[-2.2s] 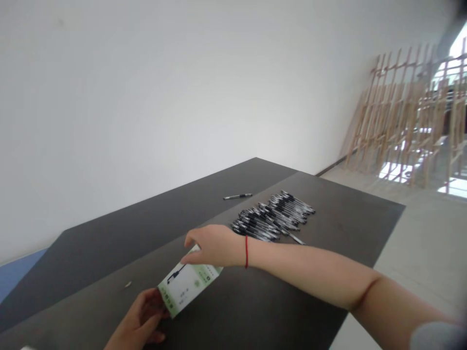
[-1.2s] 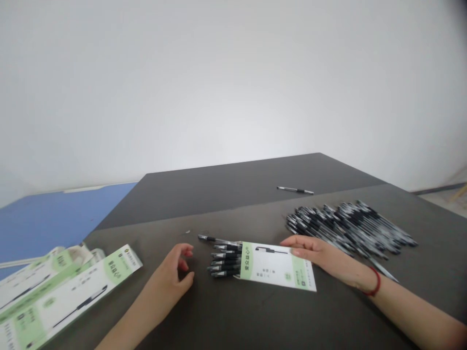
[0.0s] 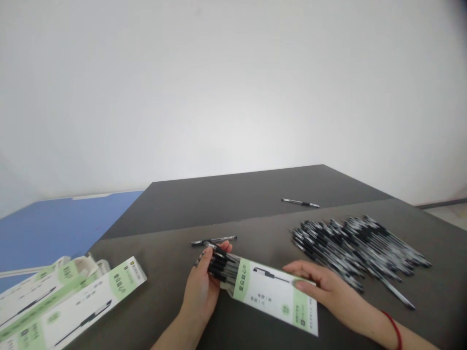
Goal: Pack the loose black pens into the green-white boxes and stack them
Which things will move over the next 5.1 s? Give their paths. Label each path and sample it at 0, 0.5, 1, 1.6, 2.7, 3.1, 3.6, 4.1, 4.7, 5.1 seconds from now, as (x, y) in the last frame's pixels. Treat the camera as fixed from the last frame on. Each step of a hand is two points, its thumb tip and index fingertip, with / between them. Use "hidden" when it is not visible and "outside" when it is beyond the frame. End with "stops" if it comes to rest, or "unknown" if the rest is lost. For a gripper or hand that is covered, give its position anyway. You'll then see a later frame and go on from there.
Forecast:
green-white pen box: (277, 295) (288, 309) (297, 301) (307, 288) (321, 288) (350, 283) (347, 291) (355, 284) (310, 298) (307, 295)
bunch of black pens: (222, 265) (210, 271) (198, 297) (196, 309) (202, 291) stops
small bunch of black pens: hidden hidden hidden hidden (264, 293) (260, 281) (263, 314) stops
black pen: hidden hidden hidden hidden hidden hidden (292, 307) (265, 273) (267, 263) (303, 261)
left hand: (215, 248)/(223, 245) (196, 244)/(199, 242) (224, 267)/(221, 261) (230, 269)/(223, 269) (258, 301)/(265, 277) (245, 280)/(251, 274) (293, 319)/(297, 310) (251, 277)/(259, 278) (251, 272)/(255, 271) (237, 264)/(245, 261)
right hand: (292, 284)/(283, 278) (305, 295)/(295, 285) (320, 292)/(306, 280) (321, 268)/(309, 244) (330, 262)/(320, 253) (360, 258)/(348, 247) (358, 266)/(341, 254) (367, 262)/(353, 254) (309, 275)/(299, 243) (315, 265)/(302, 266)

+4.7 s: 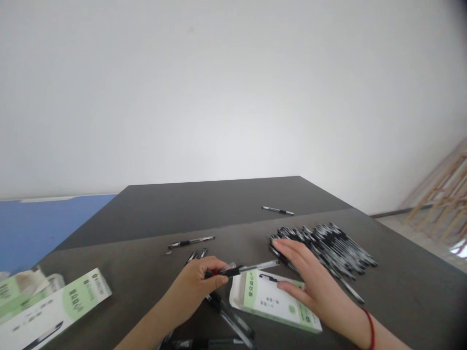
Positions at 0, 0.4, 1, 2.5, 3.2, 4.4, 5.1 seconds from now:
black pen: (243, 269) (276, 266) (266, 278) (256, 288) (266, 298) (254, 279) (232, 286)
clear pen cap with black clip: hidden (219, 268) (233, 286) hidden hidden hidden hidden
left hand: (227, 279)/(232, 278) (213, 272)/(222, 268) (224, 291)/(234, 288) (233, 295)/(237, 283) (238, 307)/(244, 305) (203, 329)/(217, 319) (212, 294)/(216, 302)
right hand: (280, 279)/(272, 248) (286, 269)/(275, 271) (279, 283)/(266, 278) (280, 292)/(265, 283) (292, 297)/(274, 285) (249, 287)/(246, 286) (221, 303)/(224, 309)

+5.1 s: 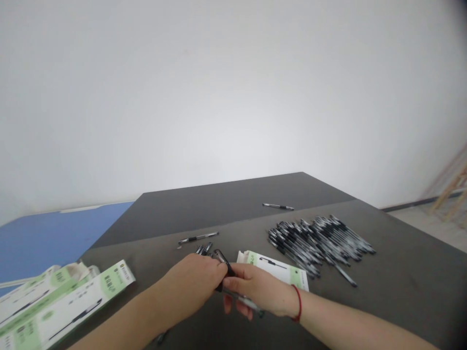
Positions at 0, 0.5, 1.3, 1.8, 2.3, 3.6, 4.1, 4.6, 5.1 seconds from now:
green-white pen box: (276, 272) (276, 272) (276, 272) (276, 272) (276, 272) (276, 272) (277, 290) (260, 271) (261, 272)
small bunch of black pens: (235, 295) (229, 275) (265, 267) (251, 280) (252, 287) (278, 245) (274, 249) (263, 206) (264, 222)
black pen: (230, 269) (239, 267) (271, 259) (262, 277) (265, 287) hidden hidden hidden hidden
clear pen cap with black clip: hidden hidden (156, 300) (165, 284) (223, 281) hidden hidden hidden hidden
left hand: (214, 277)/(218, 284) (211, 277)/(217, 257) (172, 269)/(171, 276) (160, 293)/(158, 299) (224, 283)/(215, 283) (232, 287)/(235, 275) (240, 270)/(241, 282) (235, 264)/(243, 267) (242, 250)/(244, 257)
right hand: (220, 281)/(224, 288) (229, 282)/(234, 282) (258, 260)/(266, 273) (250, 288)/(255, 295) (252, 300)/(258, 309) (270, 239)/(270, 249) (266, 246)/(264, 251) (251, 216)/(249, 218) (254, 225)/(244, 231)

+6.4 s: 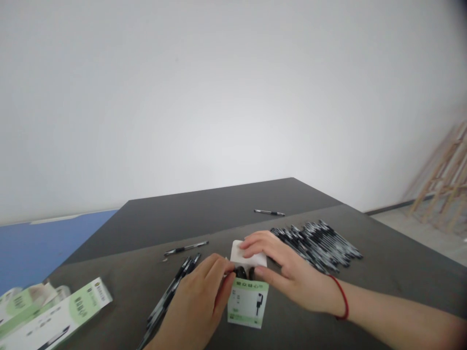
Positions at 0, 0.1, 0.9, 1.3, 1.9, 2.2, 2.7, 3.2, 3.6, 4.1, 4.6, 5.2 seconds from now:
green-white pen box: (247, 297) (249, 298) (242, 321) (230, 320) (230, 318) (218, 318) (221, 322) (227, 316) (227, 315) (224, 307) (220, 311) (217, 311)
small bunch of black pens: (244, 273) (244, 278) (229, 315) (215, 321) hidden hidden hidden hidden hidden hidden hidden hidden
black pen: (186, 248) (186, 248) (186, 248) (186, 248) (186, 248) (186, 248) (186, 248) (186, 248) (184, 248) (243, 230) (244, 307) hidden
black pen: (213, 273) (213, 273) (213, 273) (201, 277) (245, 248) (234, 304) (233, 307) hidden hidden hidden hidden hidden
left hand: (231, 276)/(235, 281) (231, 283)/(236, 284) (241, 340)/(242, 319) (231, 340)/(234, 314) (224, 331)/(228, 310) (224, 327)/(231, 318) (226, 332)/(230, 319) (226, 331)/(229, 312) (227, 330)/(229, 312) (222, 319)/(225, 299) (224, 317)/(225, 305) (223, 311)/(225, 291)
right hand: (257, 271)/(244, 259) (260, 280)/(246, 268) (252, 244)/(247, 242) (207, 277)/(210, 274) (264, 260)/(261, 256) (251, 318)/(242, 317) (246, 317)/(232, 313) (219, 245)/(217, 246) (187, 250)/(189, 244) (230, 248)/(231, 244) (243, 317)/(230, 307) (208, 294)/(191, 289)

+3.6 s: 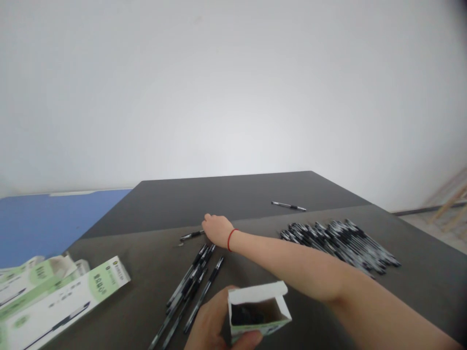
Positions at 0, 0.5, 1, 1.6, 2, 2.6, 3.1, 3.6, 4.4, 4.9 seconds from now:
green-white pen box: (258, 315) (253, 305) (248, 307) (245, 307) (275, 335) (266, 321) (262, 311) (256, 303) (237, 286) (243, 286)
black pen: (199, 233) (302, 226) (302, 323) hidden hidden hidden hidden hidden hidden hidden
black pen: (205, 293) (205, 293) (205, 293) (205, 293) (205, 293) (234, 252) hidden hidden hidden hidden
left hand: (257, 331)/(258, 311) (249, 316)/(251, 295) (251, 314)/(251, 301) (250, 308)/(251, 286) (264, 345)/(263, 331) (258, 339)/(261, 318) (258, 321)/(263, 299) (252, 313)/(253, 289) (239, 294)/(245, 266) (236, 292)/(242, 268)
right hand: (202, 236)/(203, 230) (275, 244)/(275, 240) (292, 330)/(275, 315) (255, 301)/(231, 290) (233, 248)/(228, 247) (252, 243)/(249, 241) (351, 285)/(345, 283) (298, 306)/(279, 266) (287, 314)/(277, 311) (284, 292)/(263, 283)

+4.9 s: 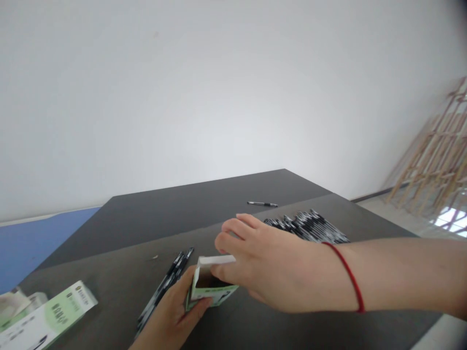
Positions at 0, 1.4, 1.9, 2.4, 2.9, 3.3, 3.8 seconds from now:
green-white pen box: (213, 286) (243, 311) (240, 309) (232, 316) (227, 312) (224, 308) (215, 307)
black pen: hidden hidden hidden (171, 298) (266, 243) (254, 302) hidden
left hand: (207, 293)/(212, 270) (215, 334)/(228, 310) (218, 327)/(228, 309) (215, 324)/(226, 312) unknown
right hand: (237, 282)/(220, 279) (184, 263)/(181, 263) (176, 285)/(176, 279) (180, 290)/(181, 291) (290, 221)/(285, 211) (252, 313)/(244, 312) (239, 322)/(231, 323)

